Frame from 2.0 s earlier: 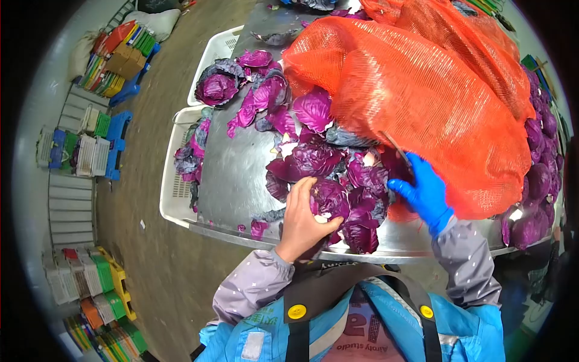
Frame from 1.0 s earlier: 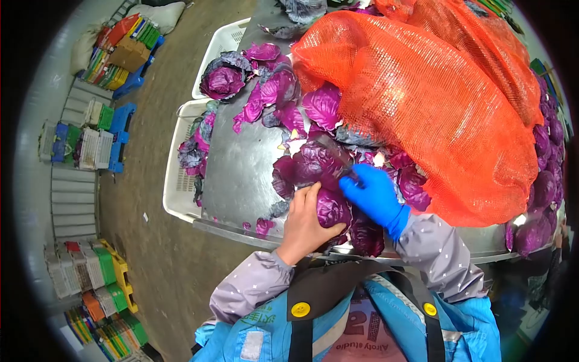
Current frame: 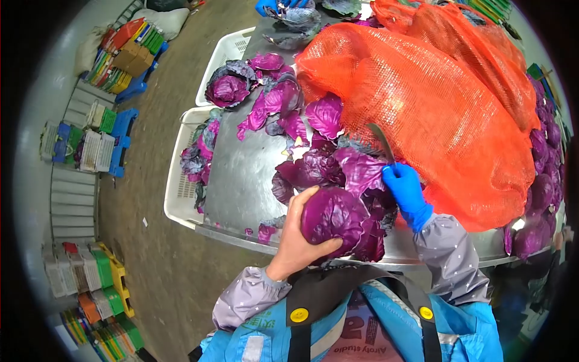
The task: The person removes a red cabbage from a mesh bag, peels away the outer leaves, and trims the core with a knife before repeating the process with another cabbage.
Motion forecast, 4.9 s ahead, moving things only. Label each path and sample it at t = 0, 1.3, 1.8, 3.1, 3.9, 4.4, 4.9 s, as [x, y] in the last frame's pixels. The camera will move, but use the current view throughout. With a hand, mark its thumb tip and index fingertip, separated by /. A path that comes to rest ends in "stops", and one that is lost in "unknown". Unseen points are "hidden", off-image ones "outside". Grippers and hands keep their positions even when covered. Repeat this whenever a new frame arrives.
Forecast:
peeled red cabbage: [334, 221] [322, 201] [334, 210] [314, 194] [329, 203] [335, 198] [338, 189]
curved knife: [387, 152] [363, 171] [367, 166] [376, 163] [361, 185] [355, 185] [347, 166]
left hand: [337, 241]/[318, 190] [332, 217]/[292, 176] [340, 232]/[312, 180] [266, 186]/[305, 171] [317, 205]/[323, 203] [349, 220]/[318, 176] [356, 205]/[324, 165]
right hand: [383, 168]/[384, 176] [364, 193]/[370, 193] [366, 199]/[367, 198] [357, 207]/[355, 179] [354, 206]/[358, 199] [368, 207]/[362, 181] [364, 185]/[352, 163]

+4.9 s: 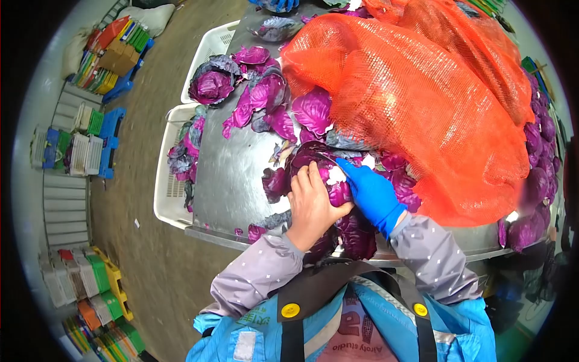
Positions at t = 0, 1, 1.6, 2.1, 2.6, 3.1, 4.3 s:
peeled red cabbage: [327, 187] [315, 205] [317, 204] [319, 202] [316, 211] [312, 213] [320, 221]
curved knife: [337, 163] [380, 169] [350, 195] [363, 143] [348, 152] [384, 140] [410, 142]
left hand: [346, 203]/[312, 163] [327, 216]/[295, 184] [335, 211]/[302, 179] [338, 214]/[306, 179] [322, 232]/[301, 193] [316, 231]/[299, 185] [317, 244]/[305, 184]
right hand: [354, 183]/[341, 160] [377, 184]/[382, 176] [374, 198]/[369, 191] [378, 165]/[377, 157] [344, 171]/[347, 158] [374, 161]/[380, 160] [387, 161]/[397, 157]

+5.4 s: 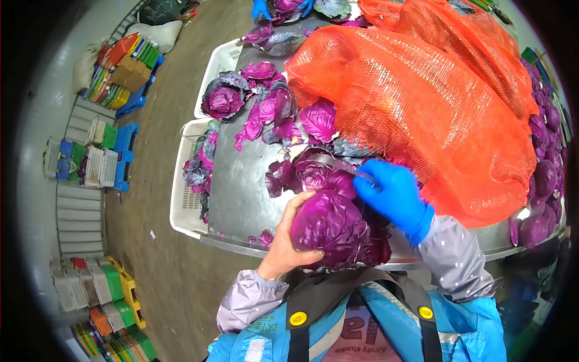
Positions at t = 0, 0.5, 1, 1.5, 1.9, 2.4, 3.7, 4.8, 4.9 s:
peeled red cabbage: [327, 228] [314, 214] [299, 200] [310, 208] [315, 210] [304, 194] [473, 219] hidden hidden
curved knife: [349, 169] [353, 187] [369, 241] [343, 195] [345, 195] [371, 192] [492, 224] [525, 192] [517, 188]
left hand: [324, 253]/[310, 192] [302, 227]/[296, 182] [278, 200]/[291, 187] [298, 215]/[292, 183] [305, 216]/[300, 181] [271, 191]/[300, 182] [448, 251]/[449, 188] [399, 183]/[395, 161] [410, 180]/[407, 156]
right hand: [357, 183]/[363, 178] [347, 227]/[344, 197] [363, 276]/[352, 254] [341, 233]/[337, 198] [346, 228]/[346, 195] [356, 244]/[353, 210] [502, 225]/[482, 201] [519, 191]/[531, 187] [511, 192]/[525, 185]

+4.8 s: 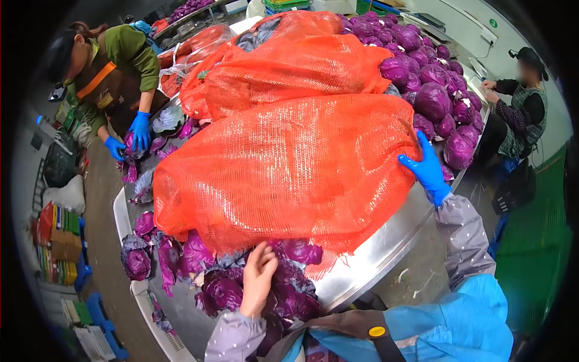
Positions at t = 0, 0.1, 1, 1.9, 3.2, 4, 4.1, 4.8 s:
red cabbage with gray-blue outer leaves: hidden hidden [240, 205] [315, 263] [224, 331] stops
curved knife: [413, 147] [403, 149] [279, 198] [340, 247] hidden hidden hidden hidden
orange mesh bag: [289, 170] [289, 170] [274, 150] [250, 189] [261, 235] [229, 261] [222, 245] [250, 209]
left hand: [275, 260]/[264, 242] [286, 247]/[272, 228] [219, 198]/[213, 188] [273, 271]/[265, 259] [164, 249]/[137, 221] [109, 182]/[114, 184] [66, 163]/[70, 160] [130, 201]/[113, 182]
right hand: [404, 155]/[418, 134] [399, 160]/[411, 137] [257, 192]/[260, 198] [328, 245]/[331, 255] [305, 237]/[299, 215] [298, 278]/[298, 257] [304, 201]/[306, 191] [470, 70]/[447, 54]

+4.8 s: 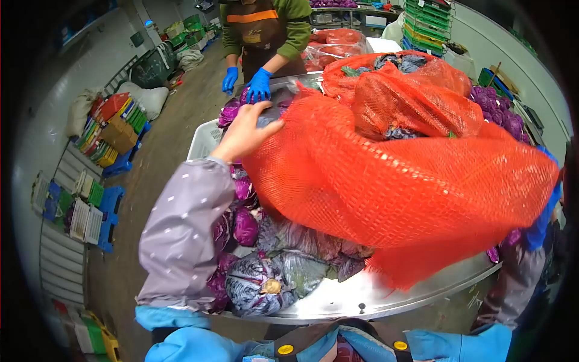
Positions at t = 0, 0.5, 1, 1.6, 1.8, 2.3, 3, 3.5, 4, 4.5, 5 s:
red cabbage with gray-blue outer leaves: [258, 285] [258, 285] [258, 285] [258, 285] [258, 285] [258, 285] [267, 280] [277, 272] [281, 267] [287, 268] [290, 265]
curved knife: hidden [543, 180] [558, 162] hidden hidden hidden [333, 290] [307, 204] [311, 258] [312, 252] hidden
orange mesh bag: [389, 190] [405, 195] [374, 140] [260, 156] [377, 215] [133, 352] hidden hidden hidden [208, 341] [208, 341]
bunch of gray-green outer cabbage leaves: [312, 249] [312, 249] [312, 249] [312, 249] [312, 249] [312, 249] [312, 249] [304, 184] stops
left hand: [280, 125]/[267, 101] [265, 158]/[265, 162] [192, 34]/[203, 36] [235, 151]/[249, 153] [240, 240]/[251, 234] outside [265, 303]/[244, 260] [278, 283]/[252, 248] [282, 273]/[249, 239] [287, 272]/[254, 241] [301, 277]/[272, 243]
right hand: [546, 170]/[538, 155] [524, 183]/[525, 174] [542, 161]/[537, 146] [464, 76]/[448, 66] [331, 59]/[314, 59] [294, 176]/[291, 175] [327, 305]/[322, 296] [301, 211]/[302, 215] [317, 270]/[312, 257] [319, 261]/[318, 251] [320, 260]/[324, 261]

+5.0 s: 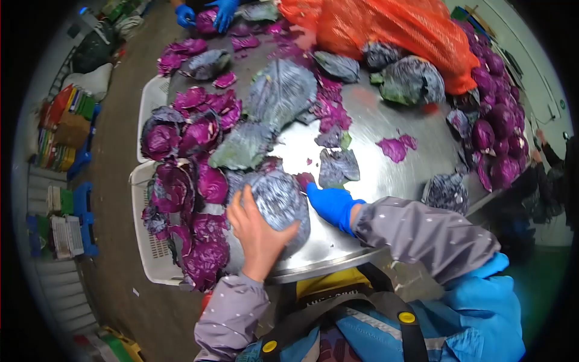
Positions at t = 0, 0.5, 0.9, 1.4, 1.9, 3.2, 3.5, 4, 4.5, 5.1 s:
red cabbage with gray-blue outer leaves: [273, 210] [253, 209] [280, 204] [302, 191] [293, 193] [229, 237] [258, 244] [268, 243] [268, 234] [283, 212]
curved knife: hidden hidden hidden hidden hidden [339, 106] hidden hidden hidden [242, 188]
bunch of loose purple cabbage leaves: [194, 226] [194, 226] [194, 226] [155, 225] [145, 241] stops
bunch of gray-green outer cabbage leaves: [270, 110] [270, 110] [270, 110] [270, 110] [270, 110] [292, 127] [284, 116] [149, 193] [153, 201] [153, 201]
left hand: [292, 225]/[248, 189] [254, 208]/[230, 169] [274, 225]/[233, 183] [173, 229]/[164, 220] [253, 229]/[237, 206] [191, 257]/[173, 246] [225, 267]/[192, 249] [232, 268]/[198, 247] [225, 266]/[197, 244] [242, 245]/[210, 217]
right hand: [310, 199]/[314, 198] [301, 198]/[301, 206] [308, 212]/[311, 197] [330, 206]/[325, 197] [315, 205]/[316, 184] [342, 110]/[349, 106] [299, 114]/[304, 103] [166, 187]/[166, 179] [242, 203]/[233, 195] [253, 207]/[252, 195]

